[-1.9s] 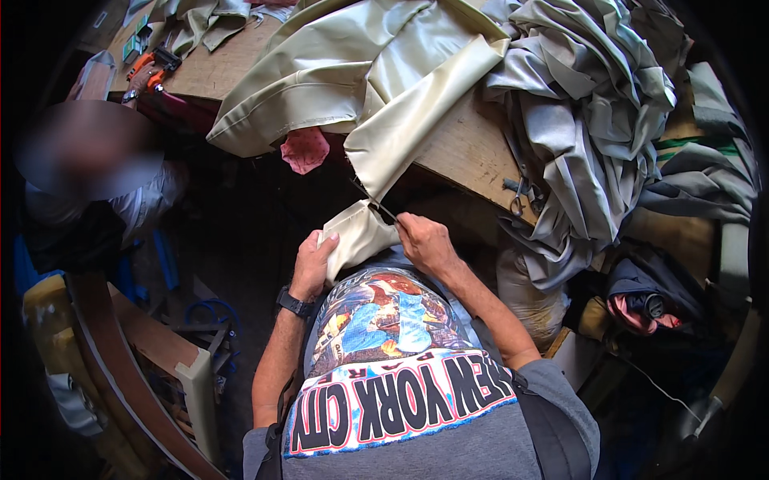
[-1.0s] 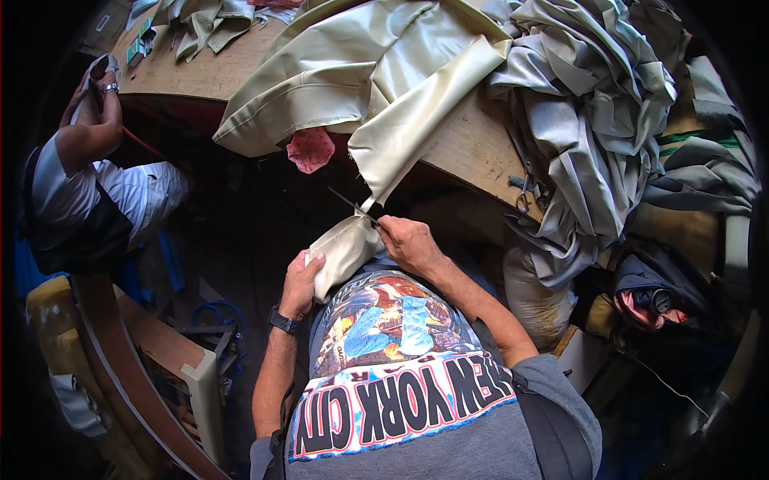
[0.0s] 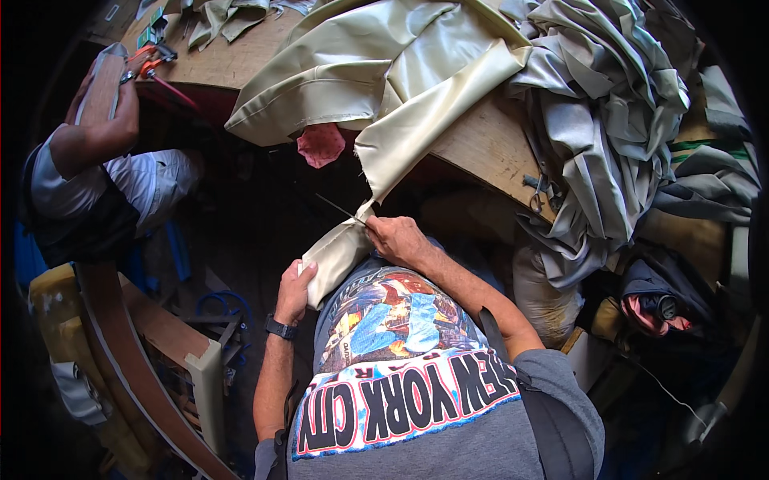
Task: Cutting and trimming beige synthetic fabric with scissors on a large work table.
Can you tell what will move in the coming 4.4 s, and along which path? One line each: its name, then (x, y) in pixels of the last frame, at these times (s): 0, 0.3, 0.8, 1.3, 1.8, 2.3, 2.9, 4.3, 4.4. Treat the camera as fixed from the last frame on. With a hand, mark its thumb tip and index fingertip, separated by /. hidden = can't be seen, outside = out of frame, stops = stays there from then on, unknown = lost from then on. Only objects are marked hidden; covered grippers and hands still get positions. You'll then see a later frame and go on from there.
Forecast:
large beige synthetic fabric cover: (382, 72) (380, 75) (381, 72) (381, 77) (379, 74) (379, 74) (379, 74) (401, 62) (405, 63)
small beige fabric piece: (334, 256) (334, 260) (335, 259) (329, 264) (320, 270) (347, 253) (703, 186) hidden hidden
thin dark metal blade: (342, 211) (340, 212) (346, 219) (341, 222) (336, 226) (331, 230) (692, 210) hidden hidden
left hand: (314, 263)/(316, 264) (314, 266)/(317, 268) (312, 269)/(314, 268) (305, 277)/(307, 279) (293, 289)/(295, 289) (355, 265)/(351, 255) (384, 191)/(384, 189) (395, 169)/(390, 160) (370, 172)/(367, 163)
right hand: (368, 233)/(373, 228) (366, 234)/(370, 229) (374, 238)/(379, 234) (367, 240)/(373, 236) (382, 249)/(387, 247) (357, 273)/(346, 248) (683, 206)/(688, 201) (579, 85)/(562, 74) (581, 89)/(564, 78)

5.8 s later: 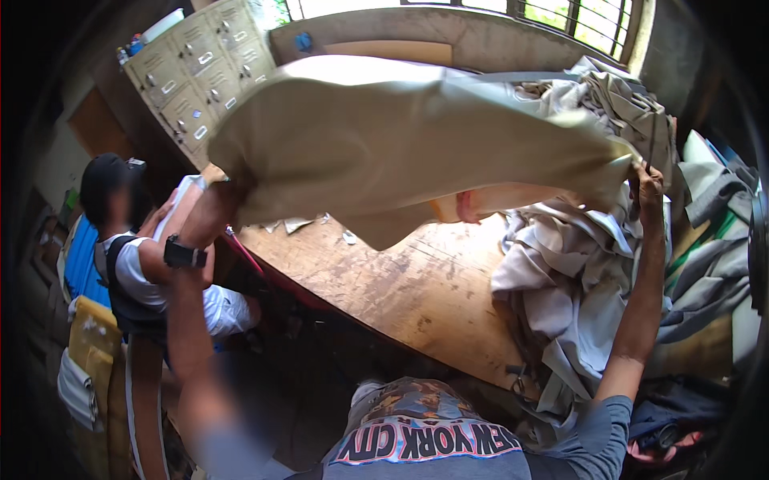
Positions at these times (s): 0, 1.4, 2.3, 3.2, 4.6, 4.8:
large beige synthetic fabric cover: (408, 142) (440, 274) (439, 283) (430, 286) (436, 267) (440, 266)
thin dark metal blade: hidden (561, 295) (413, 267) (450, 306) (504, 238) (485, 265)
left hand: (227, 190)/(225, 186) (358, 342)/(360, 345) (394, 369)/(397, 368) (326, 339)/(342, 330) (299, 293)/(361, 261) (309, 287)/(372, 257)
right hand: (640, 167)/(633, 168) (547, 300)/(560, 288) (428, 285)/(424, 271) (448, 320)/(454, 304) (485, 253)/(485, 248) (458, 274)/(456, 269)

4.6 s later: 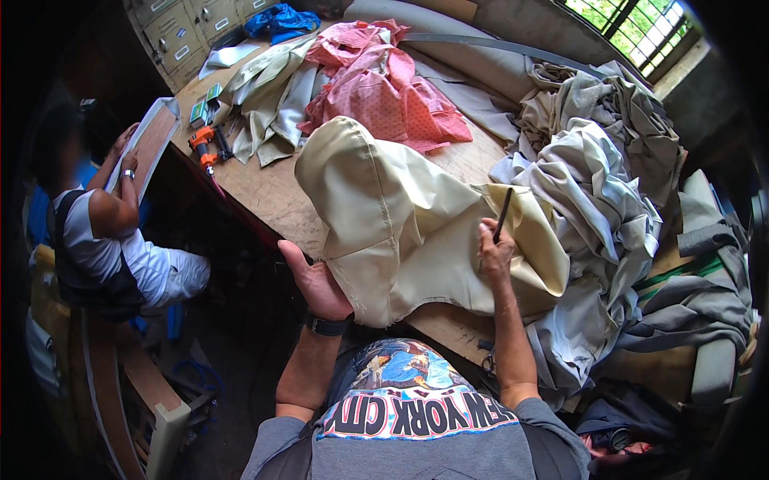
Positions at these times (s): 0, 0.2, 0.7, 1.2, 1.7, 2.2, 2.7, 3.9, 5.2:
large beige synthetic fabric cover: (421, 228) (431, 229) (430, 242) (418, 254) (414, 216) (412, 216) (414, 223) (427, 243) (416, 241)
thin dark metal blade: (502, 215) (486, 241) (413, 289) (431, 222) (496, 179) (482, 223) (372, 297) (377, 301) (387, 285)
left hand: (278, 246)/(356, 216) (291, 239)/(367, 212) (279, 245)/(341, 215) (281, 278)/(292, 266) (305, 211)/(314, 210) (301, 210)/(290, 201) (316, 174)/(309, 172) (368, 302)/(369, 299) (361, 299)/(358, 306)
right hand: (480, 226)/(481, 221) (456, 246)/(454, 240) (407, 293)/(413, 277) (433, 241)/(446, 218) (494, 197)/(500, 204) (464, 228)/(469, 227) (385, 309)/(385, 294) (377, 320)/(375, 331) (369, 300)/(364, 307)

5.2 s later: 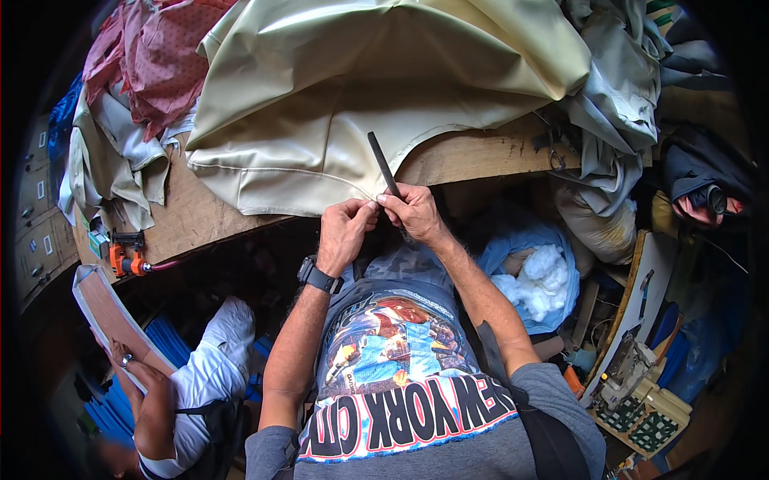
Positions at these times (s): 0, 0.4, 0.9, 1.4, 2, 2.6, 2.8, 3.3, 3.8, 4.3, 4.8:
thin dark metal blade: (383, 164) (380, 170) (384, 177) (385, 182) (377, 183) (391, 175) (387, 177) (387, 171) (384, 167) (378, 174) (375, 178)
left hand: (372, 203)/(376, 210) (374, 204)/(375, 210) (377, 203)/(375, 203) (375, 202)/(369, 203) (373, 198)/(366, 196) (345, 210)/(350, 202) (350, 214)/(356, 208) (373, 235)/(370, 244) (369, 208)/(368, 195) (367, 205)/(364, 201) (373, 205)/(369, 202)
right hand: (381, 198)/(383, 209) (381, 200)/(385, 211) (393, 205)/(400, 210) (396, 210)/(401, 214) (394, 202)/(395, 211) (403, 199)/(400, 205) (392, 204)/(391, 210) (379, 201)/(378, 205) (378, 196)/(377, 203) (376, 198)/(376, 204) (380, 197)/(385, 199)

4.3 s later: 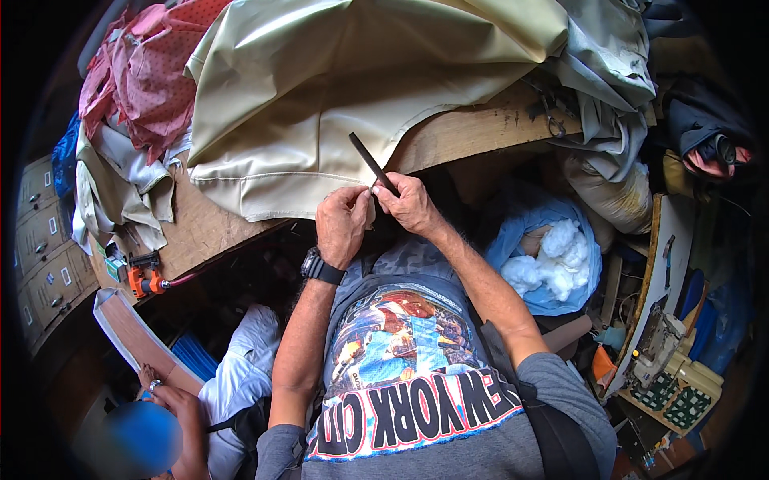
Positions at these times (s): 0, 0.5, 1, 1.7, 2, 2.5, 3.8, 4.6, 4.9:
thin dark metal blade: (374, 164) (372, 169) (381, 177) (381, 175) (380, 179) (381, 191) (379, 178) (375, 185) (370, 178)
right hand: (375, 189)/(376, 195) (380, 187)/(385, 189) (387, 205)/(391, 209) (383, 205)/(389, 207) (384, 210)/(390, 211) (386, 217)/(389, 221) (385, 206)/(388, 207) (382, 215)/(384, 218) (377, 209)/(382, 210)

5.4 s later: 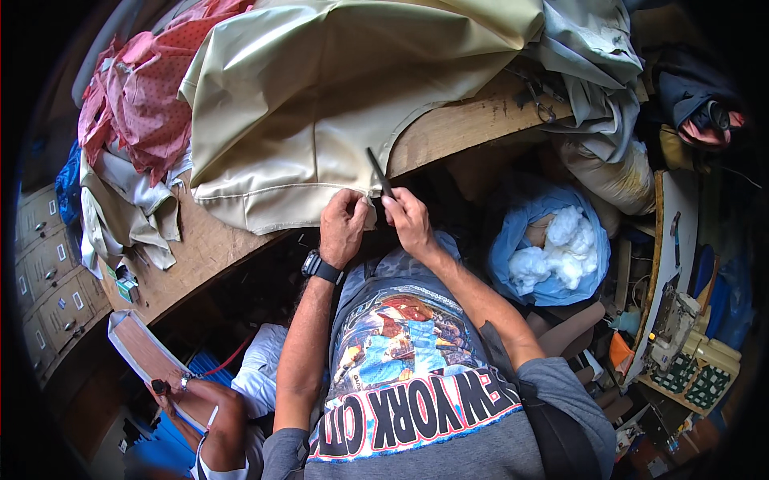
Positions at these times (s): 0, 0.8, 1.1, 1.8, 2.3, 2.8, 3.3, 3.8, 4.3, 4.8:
thin dark metal blade: (380, 173) (387, 158) (379, 185) (389, 172) (380, 172) (381, 180) (372, 175) (384, 190) (389, 152) (394, 179)
left hand: (364, 201)/(360, 202) (364, 194)/(359, 197) (370, 198)/(365, 197) (374, 193)/(371, 191) (372, 193)/(370, 190) (366, 200)/(366, 194) (365, 201)/(365, 197) (362, 204)/(362, 199) (357, 207)/(356, 202) (349, 203)/(351, 199)
right hand: (388, 197)/(389, 202) (391, 182)/(400, 183) (388, 212)/(390, 211) (395, 197)/(397, 200) (383, 199)/(390, 201) (384, 208)/(389, 212) (377, 204)/(384, 205) (388, 216)/(392, 218) (387, 178)/(395, 187) (399, 207)/(397, 209)

